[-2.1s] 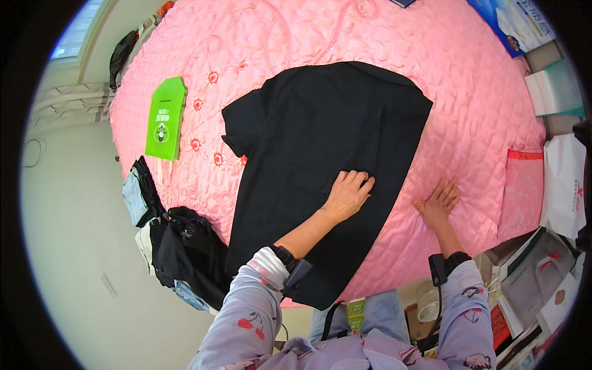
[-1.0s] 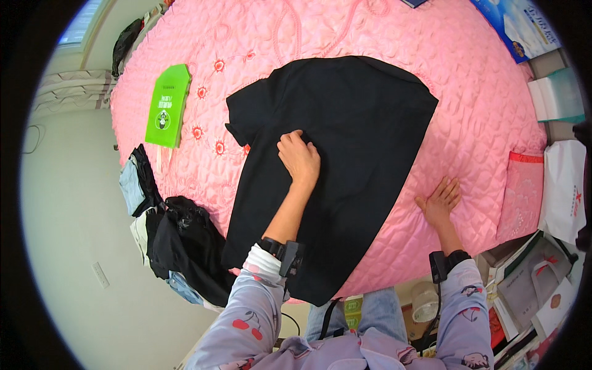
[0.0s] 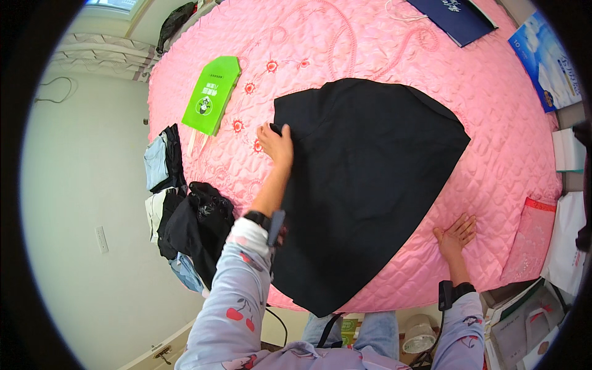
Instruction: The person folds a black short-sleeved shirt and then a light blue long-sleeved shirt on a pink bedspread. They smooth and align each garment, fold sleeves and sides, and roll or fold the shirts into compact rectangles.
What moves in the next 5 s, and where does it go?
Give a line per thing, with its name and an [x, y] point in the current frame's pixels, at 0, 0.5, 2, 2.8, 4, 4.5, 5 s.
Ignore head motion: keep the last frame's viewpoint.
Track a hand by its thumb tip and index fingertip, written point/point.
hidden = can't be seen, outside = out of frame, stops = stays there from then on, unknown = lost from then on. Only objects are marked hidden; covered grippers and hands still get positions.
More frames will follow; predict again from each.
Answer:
black short-sleeved shirt: [350, 185] [352, 186] [342, 229] [318, 249] [348, 223] [373, 202] [375, 191]
left hand: [282, 127]/[265, 123] [309, 132]/[302, 128] [259, 255]/[258, 256] [281, 289]/[271, 280] [298, 269]/[296, 255] [348, 143]/[351, 136] [379, 92]/[383, 89]

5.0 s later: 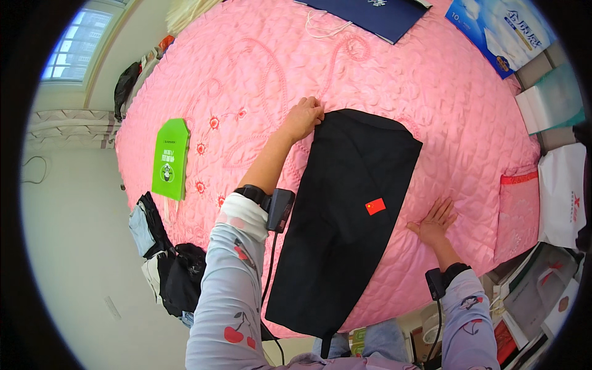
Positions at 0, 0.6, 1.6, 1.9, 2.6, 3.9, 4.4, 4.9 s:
left hand: [318, 122]/[321, 117] [325, 117]/[322, 112] [345, 240]/[349, 233] [361, 238]/[356, 210] [279, 311]/[266, 303] [296, 329]/[300, 323] [295, 322]/[299, 318] [296, 328]/[298, 325]

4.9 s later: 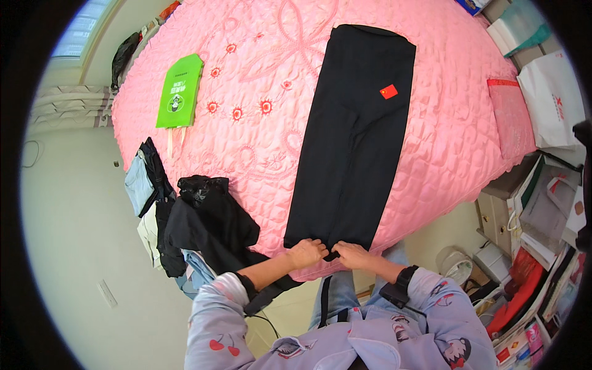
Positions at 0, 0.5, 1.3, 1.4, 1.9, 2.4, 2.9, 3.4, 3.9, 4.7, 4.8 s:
black short-sleeved shirt: [352, 139] [362, 116] [362, 110] [362, 111] [361, 109] stops
left hand: [320, 256]/[322, 254] [344, 136]/[351, 132] [342, 115]/[346, 106] [329, 118]/[332, 108] [311, 116]/[308, 114] [306, 181]/[302, 177] [305, 182]/[302, 177] [316, 170]/[309, 153] [382, 147]/[385, 121] unknown
right hand: [340, 255]/[335, 251] [375, 136]/[367, 130] [378, 122]/[380, 116] [382, 126]/[384, 117] [387, 121]/[392, 110] [335, 133]/[325, 112] [336, 133]/[324, 113] [335, 131]/[326, 111] [413, 148]/[413, 140] [389, 180]/[388, 174] [385, 181]/[387, 175]

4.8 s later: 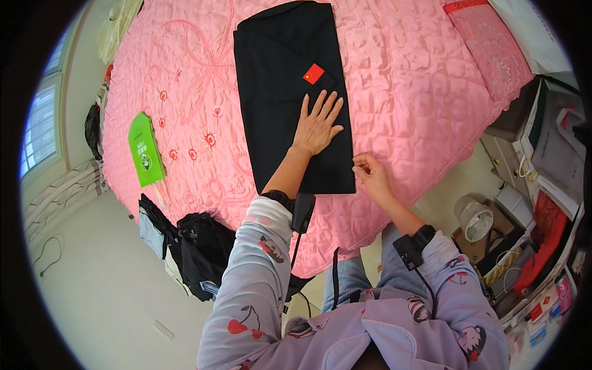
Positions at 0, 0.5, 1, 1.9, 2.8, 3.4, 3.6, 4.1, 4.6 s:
right hand: [353, 168]/[353, 160] [343, 167]/[350, 164] [356, 205]/[354, 189] [361, 181]/[357, 179] [359, 173]/[364, 171] [361, 187]/[366, 186] [358, 190]/[362, 188] stops

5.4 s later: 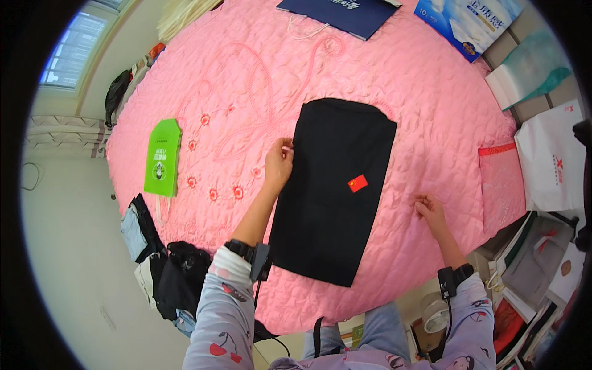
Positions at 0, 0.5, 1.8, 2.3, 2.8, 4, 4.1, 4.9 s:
black short-sleeved shirt: [331, 190] [333, 187] [322, 232] [325, 228] [323, 232] [319, 240] [319, 240] [324, 235]
left hand: [289, 148]/[289, 142] [308, 114]/[310, 110] [267, 243]/[265, 242] [275, 245]/[268, 243] [266, 225]/[267, 220] [281, 199]/[276, 188] [282, 200]/[281, 189] [306, 216]/[300, 193]
right hand: [415, 203]/[414, 196] [391, 150]/[388, 135] [361, 271]/[364, 266] [360, 265]/[368, 260] [365, 258]/[370, 255] [372, 221]/[377, 220] [373, 220]/[378, 215] [349, 228]/[358, 202]

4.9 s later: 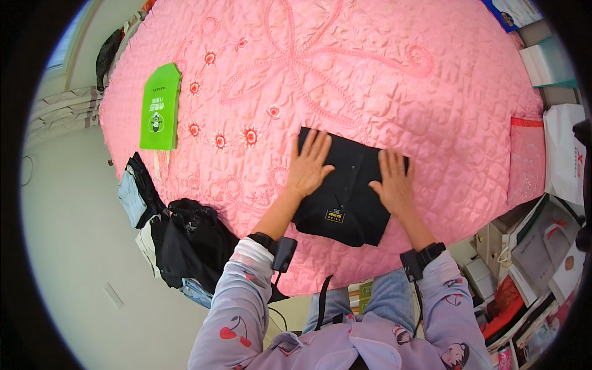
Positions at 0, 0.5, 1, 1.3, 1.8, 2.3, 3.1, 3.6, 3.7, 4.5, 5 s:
black short-sleeved shirt: [350, 187] [347, 185] [346, 181] [343, 180] [342, 182] [420, 230] [490, 157] stops
light blue long-sleeved shirt: [196, 292] [196, 292] [196, 292] [196, 292] [196, 292] [196, 292] [196, 292] [196, 292] [196, 292] [204, 292] [167, 305]
left hand: [330, 165]/[324, 137] [292, 193]/[283, 188] [290, 190]/[284, 192] [294, 189]/[284, 185] [297, 196]/[288, 186] [346, 238]/[351, 215] [451, 191]/[446, 168] [320, 245]/[312, 238] [279, 262]/[270, 257] [211, 273]/[197, 270] [127, 300]/[125, 295]
right hand: [378, 180]/[390, 152] [384, 217]/[393, 213] [386, 210]/[387, 212] [380, 204]/[384, 209] [374, 208]/[385, 198] [459, 211]/[454, 192] [513, 174]/[516, 163] [459, 205]/[459, 194] [432, 217]/[429, 207] [372, 224]/[377, 211] [366, 228]/[374, 212]

